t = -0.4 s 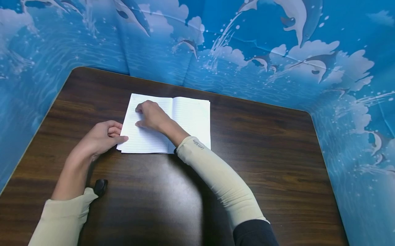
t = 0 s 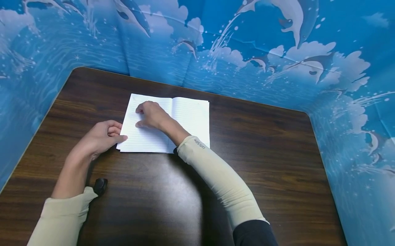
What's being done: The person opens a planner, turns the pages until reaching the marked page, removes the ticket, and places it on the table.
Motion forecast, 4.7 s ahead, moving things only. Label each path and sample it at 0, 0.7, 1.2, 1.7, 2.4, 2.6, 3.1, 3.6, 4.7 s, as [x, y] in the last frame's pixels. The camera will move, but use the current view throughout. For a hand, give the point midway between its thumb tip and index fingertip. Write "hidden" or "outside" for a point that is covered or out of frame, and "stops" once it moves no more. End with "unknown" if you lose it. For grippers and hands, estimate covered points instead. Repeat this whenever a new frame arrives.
right hand: [132, 117] [150, 110] [174, 106] [193, 113] [194, 116] [192, 115] [195, 113] [200, 112] [198, 103]

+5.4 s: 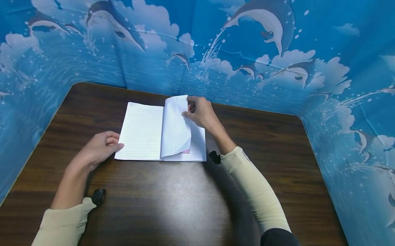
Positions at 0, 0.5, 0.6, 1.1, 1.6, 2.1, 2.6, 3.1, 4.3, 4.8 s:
right hand: [180, 106] [170, 102] [168, 102] [159, 103] [151, 102] [140, 106] [132, 111] [131, 131] [139, 124] [155, 114]

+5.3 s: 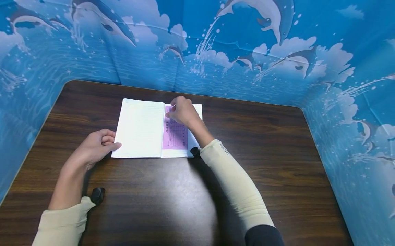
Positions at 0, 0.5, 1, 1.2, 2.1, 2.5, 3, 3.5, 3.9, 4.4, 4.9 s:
pink paper ticket: [175, 128] [175, 128] [175, 128] [175, 128] [175, 127] [175, 127] [175, 127] [176, 128] [176, 127] [178, 123] [184, 120]
right hand: [164, 110] [177, 115] [179, 116] [179, 116] [179, 117] [179, 117] [180, 117] [177, 116] [175, 113] [179, 108] [185, 106]

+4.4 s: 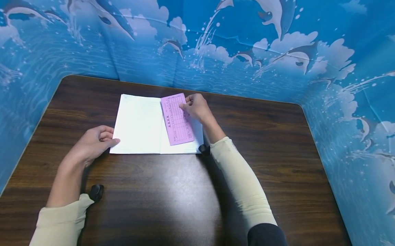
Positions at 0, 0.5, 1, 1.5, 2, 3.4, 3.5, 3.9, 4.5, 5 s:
pink paper ticket: [177, 120] [183, 116] [195, 114] [212, 113] [222, 119] stops
right hand: [178, 104] [184, 102] [196, 101] [214, 101] [225, 108] [225, 110] [223, 109] [211, 107] [197, 109] [194, 111]

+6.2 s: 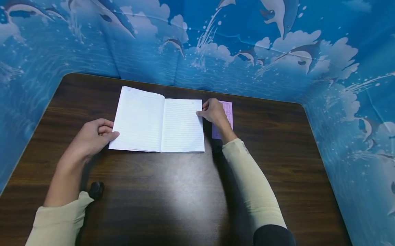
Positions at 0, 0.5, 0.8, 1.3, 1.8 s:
lined notebook with green cover: [162, 124] [163, 123] [171, 122] [182, 124] [184, 125]
left hand: [112, 130] [124, 121] [148, 119] [185, 124] [198, 129]

